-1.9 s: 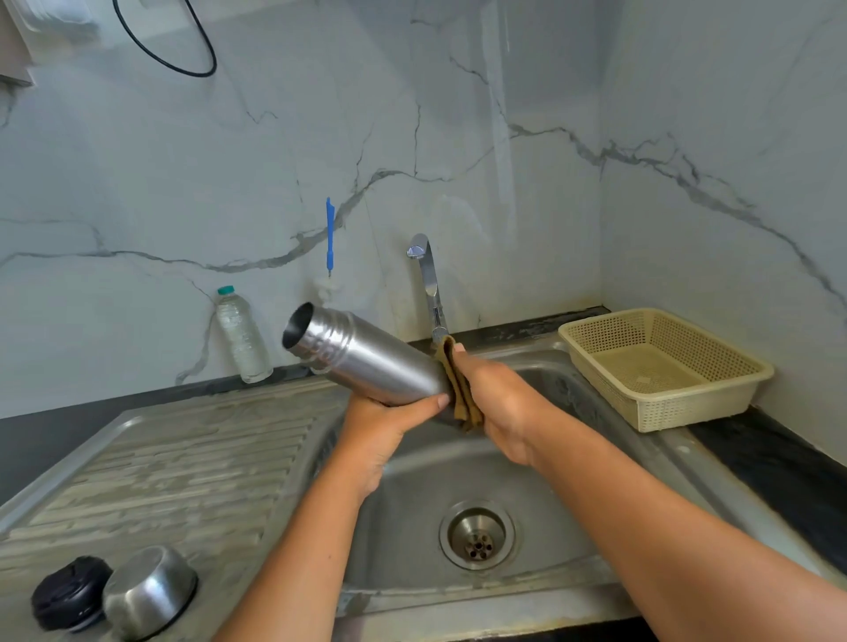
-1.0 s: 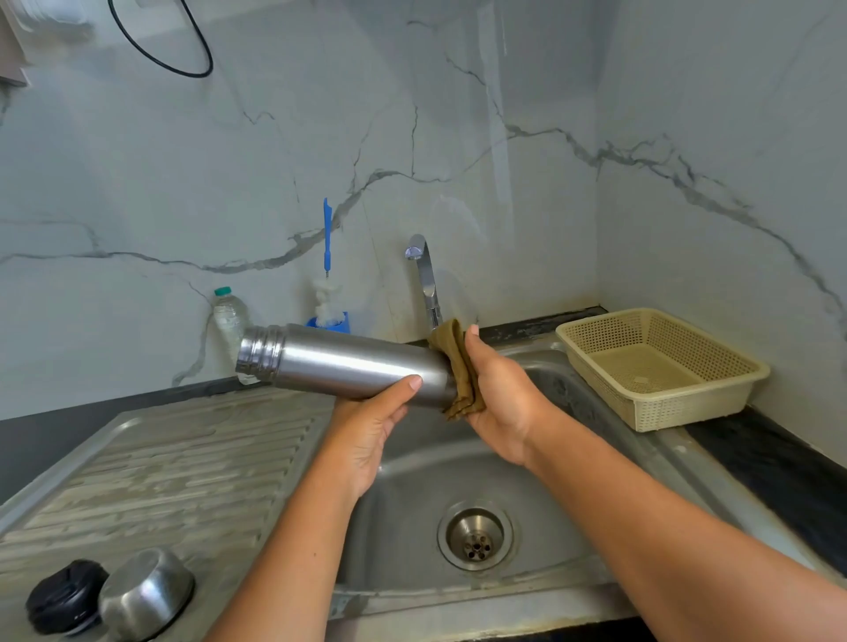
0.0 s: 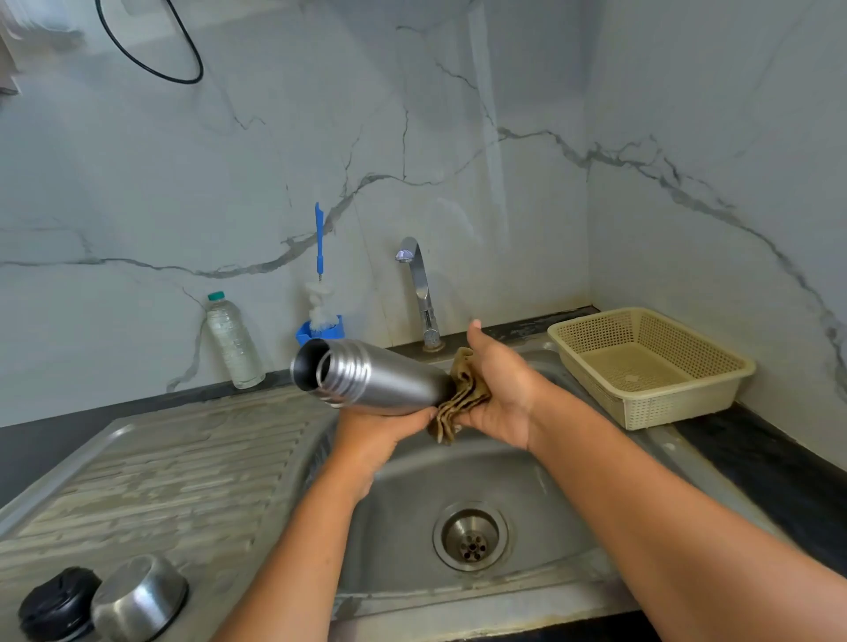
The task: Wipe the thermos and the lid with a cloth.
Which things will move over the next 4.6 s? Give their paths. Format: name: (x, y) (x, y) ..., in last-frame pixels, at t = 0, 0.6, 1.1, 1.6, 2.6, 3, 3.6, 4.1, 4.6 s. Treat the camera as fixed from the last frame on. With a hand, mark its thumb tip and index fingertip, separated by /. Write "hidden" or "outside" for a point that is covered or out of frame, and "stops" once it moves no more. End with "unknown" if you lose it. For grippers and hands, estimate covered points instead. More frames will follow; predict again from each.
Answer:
stainless steel thermos: (381, 380) (370, 371) (390, 379) (367, 365) (400, 375) (365, 352) outside outside outside
brown checked cloth: (459, 393) (465, 406) (461, 397) (452, 420) (475, 389) (453, 389) (200, 432) (101, 505) (111, 514)
left hand: (434, 416)/(414, 384) (438, 406)/(413, 368) (440, 417)/(417, 385) (432, 402)/(409, 368) (441, 417)/(390, 369) (414, 384)/(364, 353) (59, 414)/outside outside outside
right hand: (469, 322)/(430, 365) (480, 330)/(430, 360) (468, 336)/(433, 375) (469, 344)/(428, 376) (475, 362)/(469, 370) (459, 392)/(442, 383) (227, 430)/(172, 428) (143, 497)/(75, 501) (152, 505)/(89, 508)

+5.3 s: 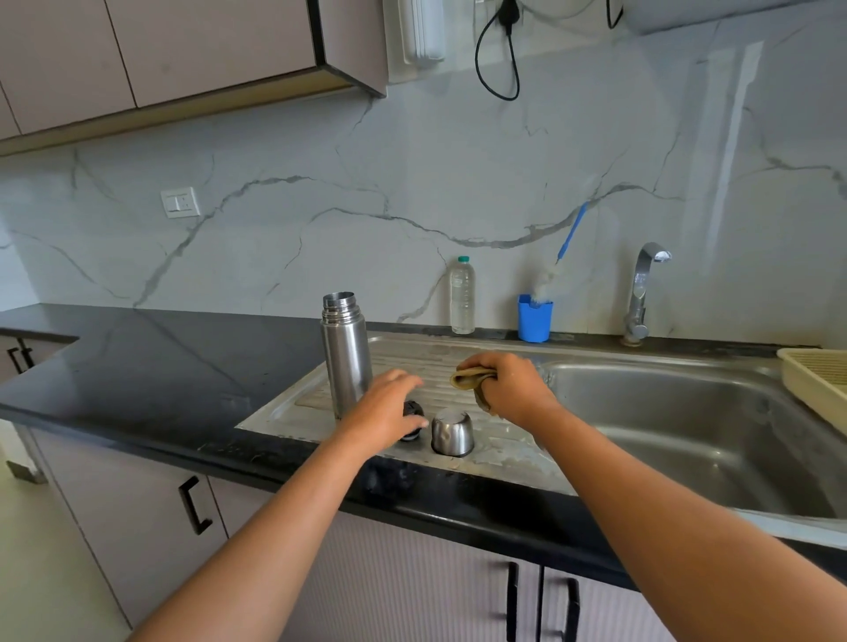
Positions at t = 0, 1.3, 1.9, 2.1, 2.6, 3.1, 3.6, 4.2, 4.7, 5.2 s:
black thermos stopper lid: (413, 418) (648, 375) (630, 361) (629, 366) (628, 366) (662, 374) (656, 365) (650, 361) (652, 359) (633, 360)
brown checked cloth: (472, 380) (687, 382) (664, 381) (656, 376) (653, 374) (680, 387) (675, 390) (669, 385) (673, 374) (663, 369)
left hand: (427, 418)/(424, 376) (662, 395)/(646, 352) (627, 352)/(626, 350) (628, 360)/(638, 355) (625, 354)/(636, 360) (654, 377)/(657, 355) (646, 378)/(648, 351) (658, 376)/(641, 355) (651, 356)/(650, 344) (640, 357)/(627, 355)
right hand: (496, 383)/(461, 370) (689, 368)/(678, 360) (667, 366)/(649, 345) (643, 363)/(633, 343) (647, 369)/(639, 342) (679, 348)/(659, 358) (684, 359)/(659, 369) (676, 354)/(650, 364) (668, 355)/(657, 342) (656, 356)/(652, 341)

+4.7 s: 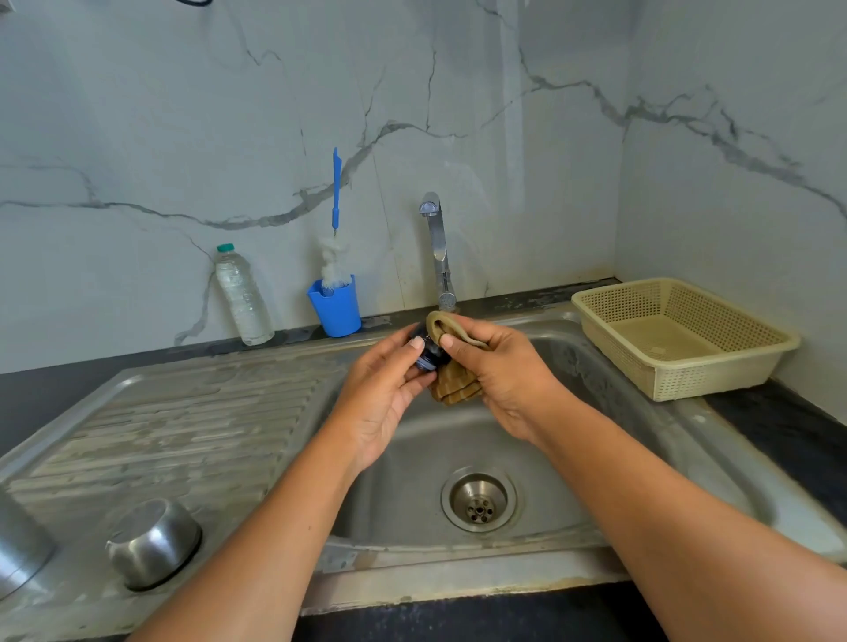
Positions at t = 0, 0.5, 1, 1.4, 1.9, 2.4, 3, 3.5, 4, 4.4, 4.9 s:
black thermos stopper lid: (429, 348) (413, 352) (422, 350) (424, 344) (443, 371) (427, 360) (422, 360) (447, 362) (443, 358) (429, 356) (421, 335)
brown checked cloth: (454, 363) (444, 358) (445, 368) (448, 362) (471, 382) (452, 371) (452, 368) (470, 381) (469, 388) (449, 374) (459, 365)
left hand: (424, 346)/(428, 327) (418, 348)/(410, 345) (424, 346)/(419, 341) (425, 348)/(428, 327) (440, 368)/(447, 345) (430, 363)/(427, 342) (422, 365)/(425, 337) (447, 371)/(449, 336) (444, 366)/(443, 340) (417, 346)/(433, 350) (403, 332)/(432, 344)
right hand: (443, 340)/(432, 324) (431, 344)/(429, 323) (444, 335)/(428, 343) (451, 326)/(428, 340) (451, 342)/(437, 343) (441, 351)/(430, 335) (436, 356)/(431, 331) (455, 330)/(435, 356) (454, 328)/(435, 361) (427, 349)/(430, 313) (447, 335)/(434, 323)

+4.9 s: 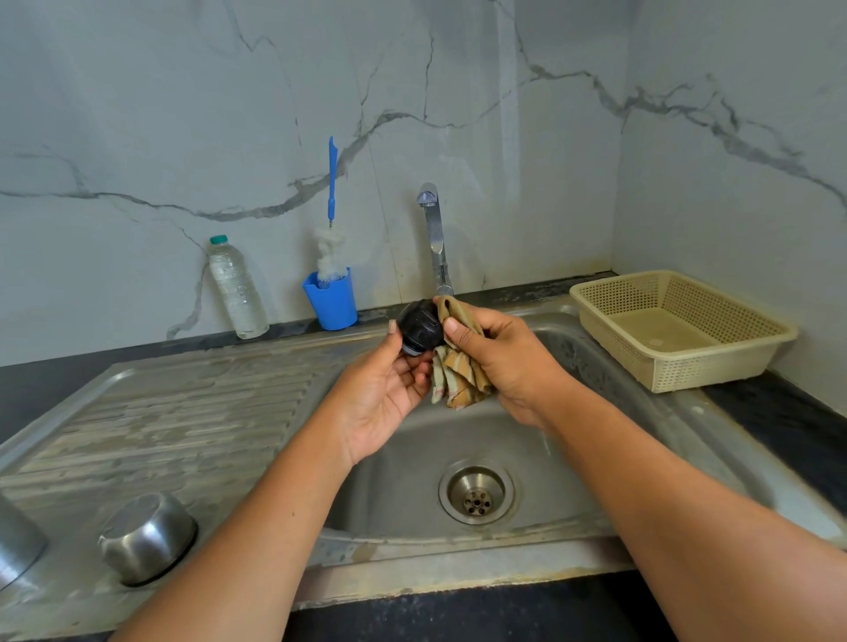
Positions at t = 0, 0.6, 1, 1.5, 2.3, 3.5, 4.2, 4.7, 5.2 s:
black thermos stopper lid: (420, 327) (422, 343) (428, 345) (421, 340) (429, 345) (416, 336) (446, 350) (417, 336) (428, 346)
brown checked cloth: (458, 357) (446, 364) (451, 368) (447, 358) (458, 363) (444, 353) (473, 372) (447, 361) (457, 361)
left hand: (401, 324)/(430, 336) (408, 340)/(421, 340) (418, 349)/(422, 331) (416, 344)/(420, 332) (420, 352)/(422, 328) (418, 351)/(417, 334) (443, 368)/(438, 335) (427, 353)/(412, 338) (438, 370)/(431, 347)
right hand: (446, 327)/(433, 315) (441, 328)/(423, 328) (448, 324)/(435, 310) (439, 331)/(435, 306) (449, 344)/(439, 321) (437, 332)/(431, 300) (466, 323)/(445, 341) (442, 336)/(427, 325) (445, 326)/(432, 334)

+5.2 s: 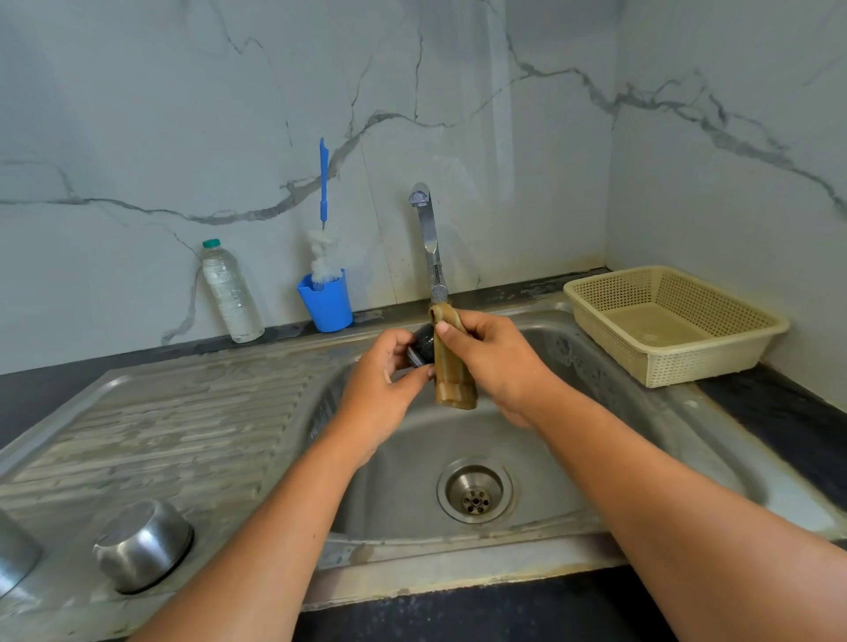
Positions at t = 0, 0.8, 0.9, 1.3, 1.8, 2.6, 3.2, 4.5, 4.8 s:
black thermos stopper lid: (422, 345) (425, 338) (414, 336) (420, 342) (450, 350) (395, 337) (393, 344) (404, 357) (403, 363)
brown checked cloth: (451, 360) (455, 363) (440, 361) (447, 360) (479, 369) (468, 363) (471, 355) (448, 358) (444, 357)
left hand: (433, 369)/(426, 346) (434, 348)/(415, 336) (422, 349)/(408, 339) (435, 361)/(423, 348) (450, 371)/(440, 349) (413, 345)/(403, 329) (392, 327)/(403, 335) (400, 332)/(408, 340) (399, 329)/(412, 348)
right hand: (439, 325)/(427, 334) (453, 325)/(433, 333) (442, 331)/(423, 330) (437, 323)/(422, 312) (469, 322)/(453, 329) (488, 321)/(465, 335) (461, 333)/(460, 331) (441, 355)/(418, 341) (456, 367)/(414, 348)

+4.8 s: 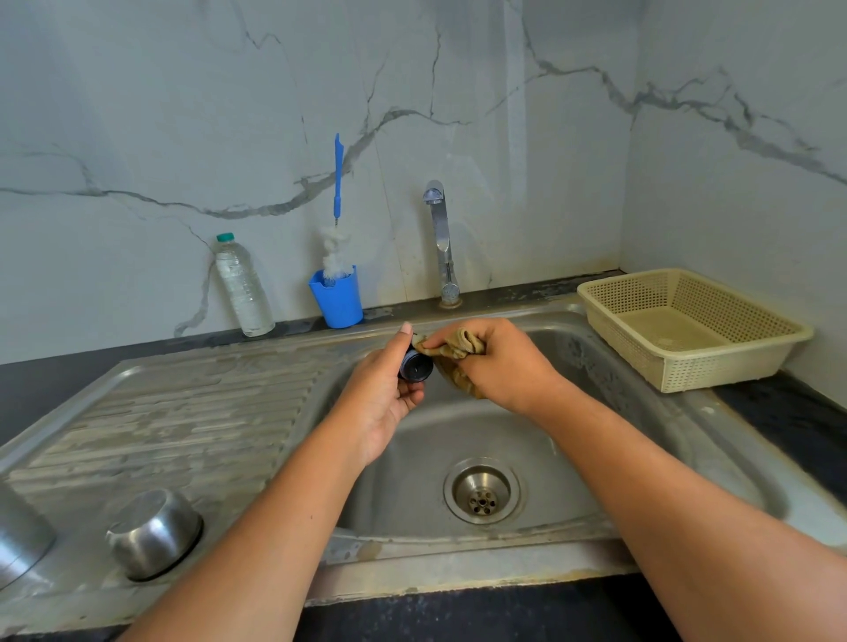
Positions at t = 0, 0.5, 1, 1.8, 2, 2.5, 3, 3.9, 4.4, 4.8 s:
black thermos stopper lid: (414, 361) (417, 361) (434, 361) (435, 367) (432, 370) (439, 375) (436, 367) (431, 364) (435, 350) (433, 339)
brown checked cloth: (455, 356) (467, 364) (475, 362) (474, 370) (468, 368) (473, 372) (474, 373) (469, 366) (476, 369) (468, 378)
left hand: (411, 327)/(423, 346) (412, 328)/(427, 346) (426, 331)/(440, 349) (428, 332)/(436, 349) (426, 333)/(436, 348) (434, 336)/(437, 355) (426, 331)/(435, 350) (420, 329)/(432, 349) (424, 337)/(432, 332) (423, 331)/(431, 321)
right hand: (468, 366)/(426, 346) (461, 350)/(441, 348) (467, 347)/(464, 345) (465, 353)/(455, 351) (461, 354)/(442, 348) (465, 356)/(461, 355) (473, 357)/(453, 354) (456, 353)/(433, 345) (462, 337)/(452, 333) (471, 334)/(453, 347)

